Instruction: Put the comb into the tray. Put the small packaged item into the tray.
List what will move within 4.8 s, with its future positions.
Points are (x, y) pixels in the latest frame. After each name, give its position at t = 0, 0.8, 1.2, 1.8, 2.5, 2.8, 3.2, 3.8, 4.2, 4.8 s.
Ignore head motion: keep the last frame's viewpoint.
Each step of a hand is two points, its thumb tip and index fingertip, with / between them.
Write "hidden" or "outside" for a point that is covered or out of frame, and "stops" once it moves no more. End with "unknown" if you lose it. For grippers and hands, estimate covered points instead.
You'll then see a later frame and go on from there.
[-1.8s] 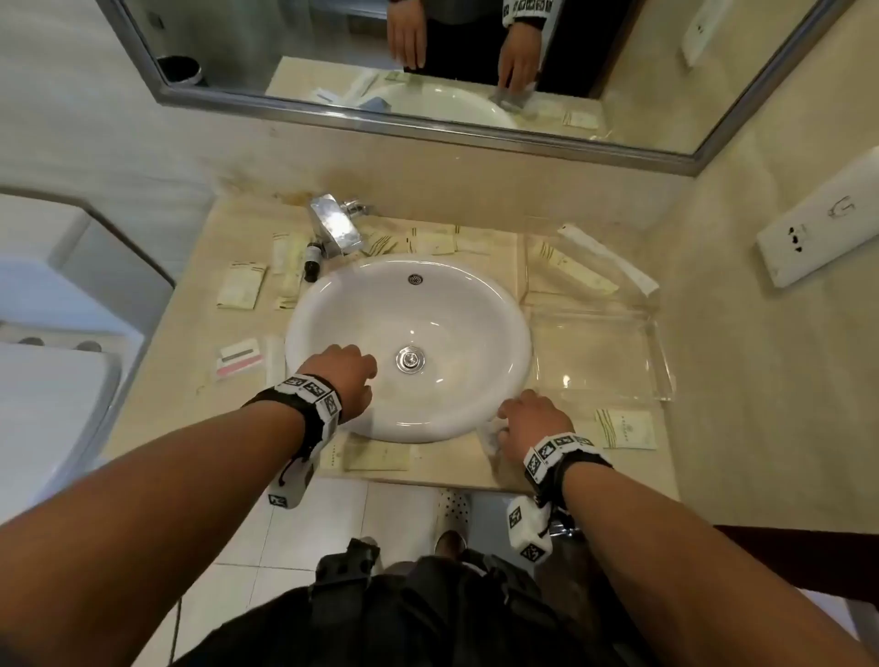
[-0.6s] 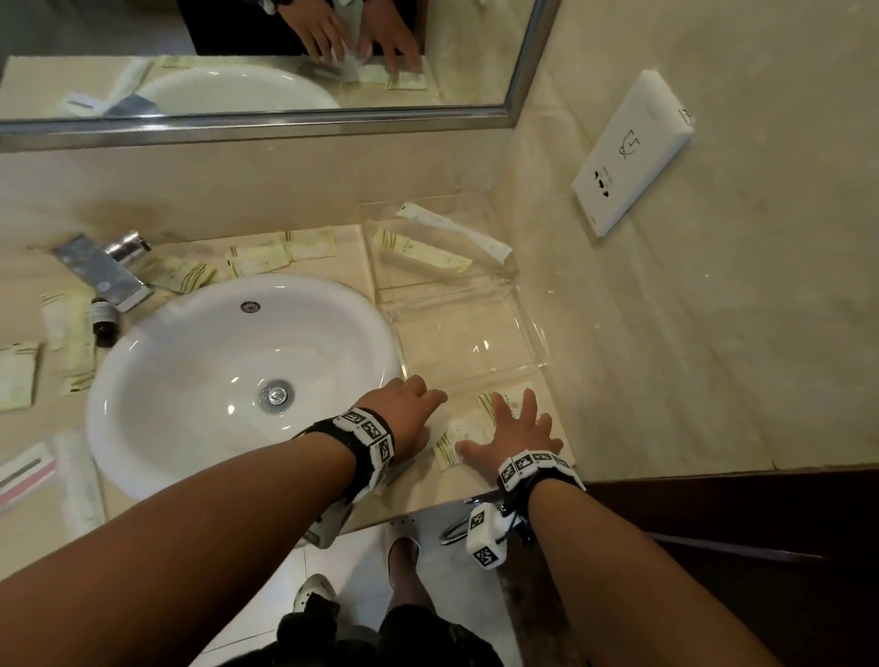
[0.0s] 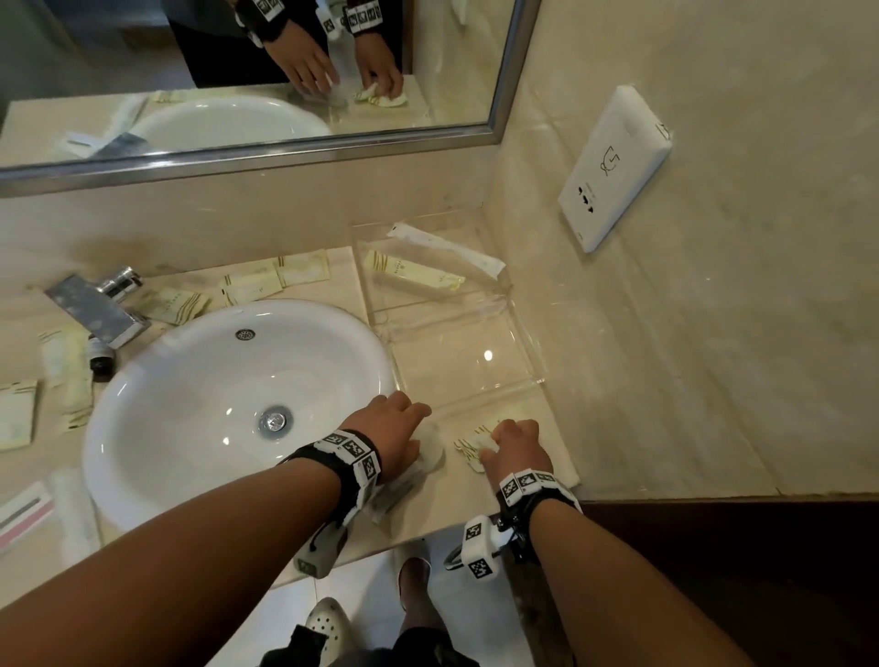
small cream packet with stripes: (477, 446) (494, 427) (492, 427) (480, 438) (455, 373) (425, 342) (425, 321) (423, 323) (428, 314) (423, 309)
left hand: (418, 438)/(428, 403) (408, 419)/(416, 389) (412, 416)/(419, 387) (412, 413)/(419, 384) (451, 357)/(435, 343) (426, 354)/(418, 347) (387, 345)/(411, 321) (409, 375)/(398, 328) (403, 373)/(411, 352) (407, 379)/(424, 368)
right hand: (484, 452)/(497, 441) (500, 436)/(539, 406) (504, 439)/(516, 417) (476, 463)/(494, 414) (426, 395)/(447, 372) (405, 375)/(422, 331) (432, 331)/(432, 304) (434, 353)/(431, 337) (444, 343)/(441, 340) (440, 366)/(439, 346)

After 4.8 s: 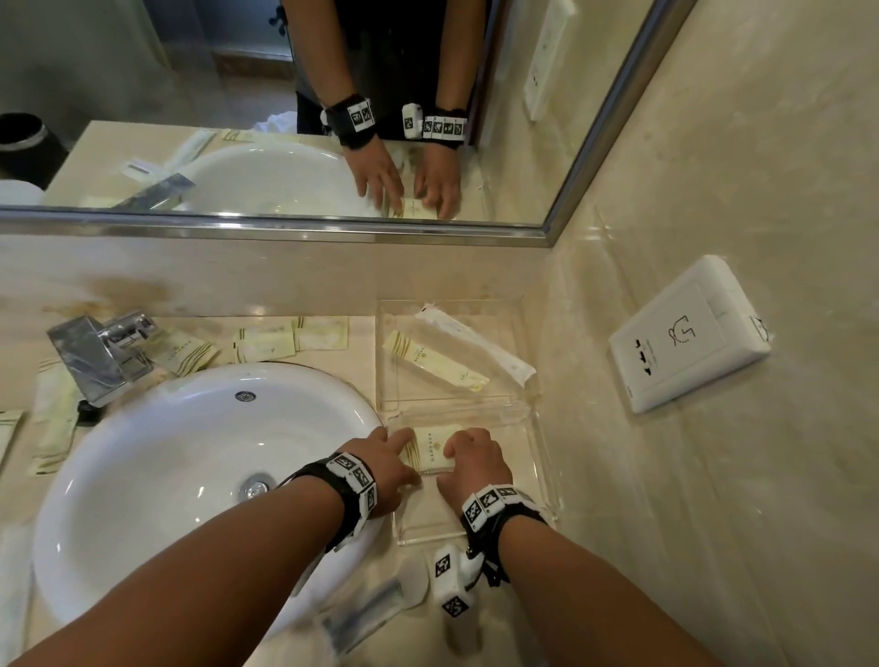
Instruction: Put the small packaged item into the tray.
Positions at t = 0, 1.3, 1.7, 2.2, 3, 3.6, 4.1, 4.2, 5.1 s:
left hand: (404, 493)/(425, 479) (258, 423)/(263, 392) (249, 390)/(251, 362) (246, 364)/(246, 336) (221, 361)/(230, 346) (217, 351)/(232, 335) (226, 364)/(236, 333) (224, 364)/(228, 338) (233, 356)/(235, 333)
right hand: (444, 476)/(447, 452) (330, 402)/(334, 374) (304, 375)/(313, 348) (295, 344)/(325, 316) (284, 346)/(302, 324) (285, 338)/(298, 341) (291, 335)/(292, 334) (297, 333)/(296, 335) (289, 329)/(293, 332)

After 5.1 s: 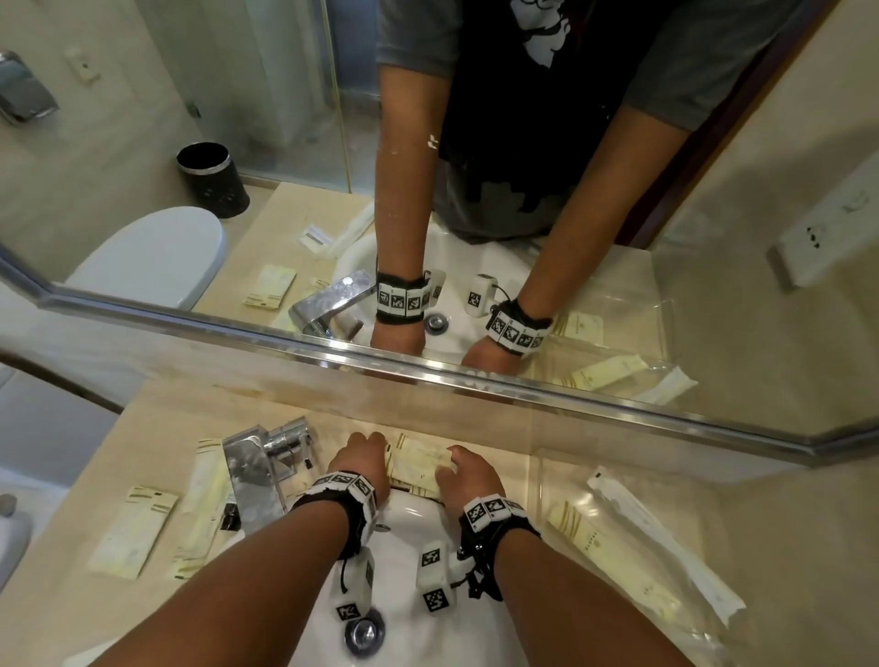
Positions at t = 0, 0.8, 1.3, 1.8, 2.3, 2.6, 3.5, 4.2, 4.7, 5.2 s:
bunch of small cream packets: (419, 466) (448, 529) (487, 611) (497, 617) (486, 611) (488, 596) (475, 614) (464, 614) (490, 612) (501, 632)
left hand: (376, 479)/(379, 445) (409, 538)/(428, 507) (491, 615)/(466, 571) (491, 641)/(503, 624) (447, 601)/(467, 576) (439, 596)/(463, 568) (455, 610)/(490, 615) (451, 569)/(449, 596) (515, 658)/(464, 535) outside/(463, 589)
right hand: (441, 463)/(439, 459) (484, 529)/(478, 531) (507, 583)/(510, 603) (509, 604)/(515, 597) (545, 602)/(537, 607) (537, 582)/(530, 584) (487, 598)/(484, 544) (472, 610)/(465, 551) (488, 624)/(486, 576) outside/(497, 580)

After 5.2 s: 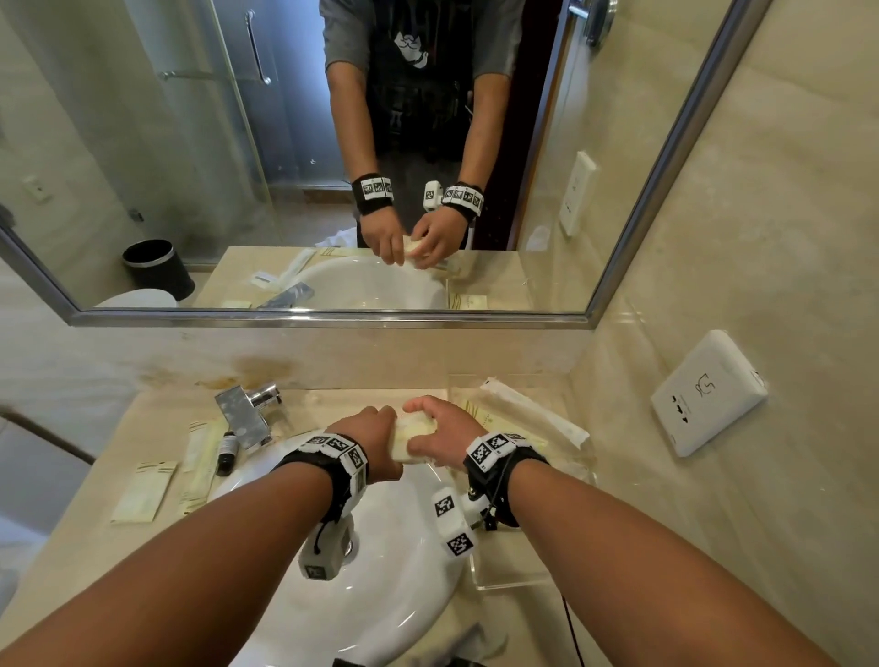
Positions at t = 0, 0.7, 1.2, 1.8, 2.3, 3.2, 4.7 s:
bunch of small cream packets: (411, 435) (426, 447) (469, 462) (542, 489) (559, 522) (546, 499) (566, 494)
left hand: (399, 468)/(388, 425) (429, 482)/(415, 428) (456, 497)/(448, 451) (509, 508)/(505, 457) (523, 532)/(527, 509) (510, 541)/(538, 510) (416, 490)/(414, 448)
right hand: (407, 447)/(404, 407) (436, 475)/(418, 409) (465, 480)/(480, 416) (558, 486)/(563, 480) (585, 512)/(586, 514) (558, 497)/(577, 471) (485, 499)/(493, 450)

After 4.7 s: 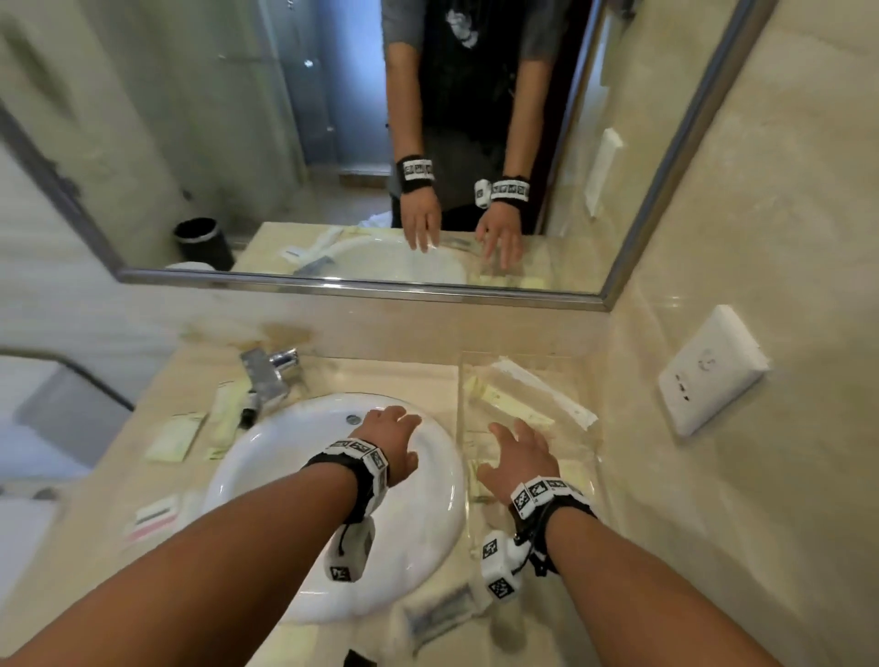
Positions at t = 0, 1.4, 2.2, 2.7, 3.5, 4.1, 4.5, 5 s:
flat cream packet with stripes: (174, 437) (174, 437) (174, 437) (174, 437) (195, 437) (177, 423) (174, 426) (166, 412)
small pale sachet: (224, 402) (224, 402) (224, 402) (224, 402) (217, 398) (214, 402) (218, 408) (188, 396)
left hand: (415, 451)/(416, 413) (18, 583)/(21, 541) (120, 496)/(120, 467) (152, 452)/(152, 429) (183, 434)/(167, 417) (158, 421)/(160, 411) (155, 422)/(155, 410) (145, 416)/(144, 407)
right hand: (482, 467)/(494, 422) (198, 540)/(199, 495) (212, 487)/(214, 457) (203, 439)/(209, 417) (230, 399)/(229, 378) (224, 392)/(216, 385) (230, 403)/(232, 383) (193, 384)/(195, 378)

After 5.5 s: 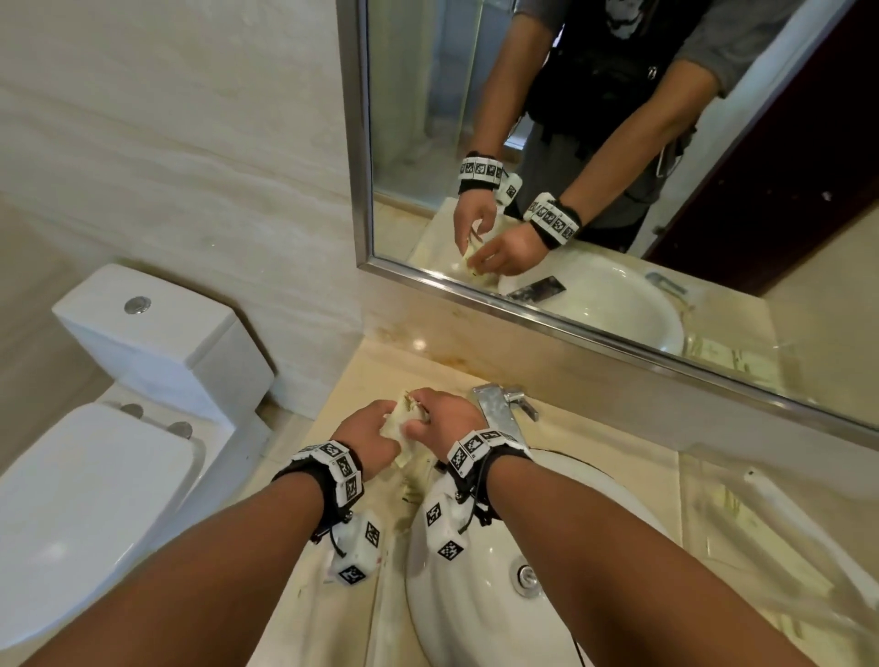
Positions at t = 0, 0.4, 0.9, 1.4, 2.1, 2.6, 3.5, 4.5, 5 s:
flat cream packet with stripes: (400, 426) (420, 440) (512, 495) (653, 559) (762, 657) (731, 614) (714, 604) (737, 605) (737, 605)
small pale sachet: (409, 417) (432, 440) (541, 505) (702, 582) outside (789, 635) (776, 630) hidden hidden
left hand: (390, 447)/(402, 410) (419, 460)/(417, 434) (548, 559)/(529, 493) (687, 641)/(671, 546) outside/(775, 625) outside/(760, 620) outside/(753, 646) (652, 639)/(642, 583) (419, 629)/(412, 576)
right hand: (410, 424)/(411, 398) (421, 457)/(435, 397) (546, 509)/(539, 477) (715, 586)/(711, 552) outside/(843, 666) (803, 649)/(795, 611) outside/(770, 631) (714, 653)/(705, 576) (557, 652)/(540, 579)

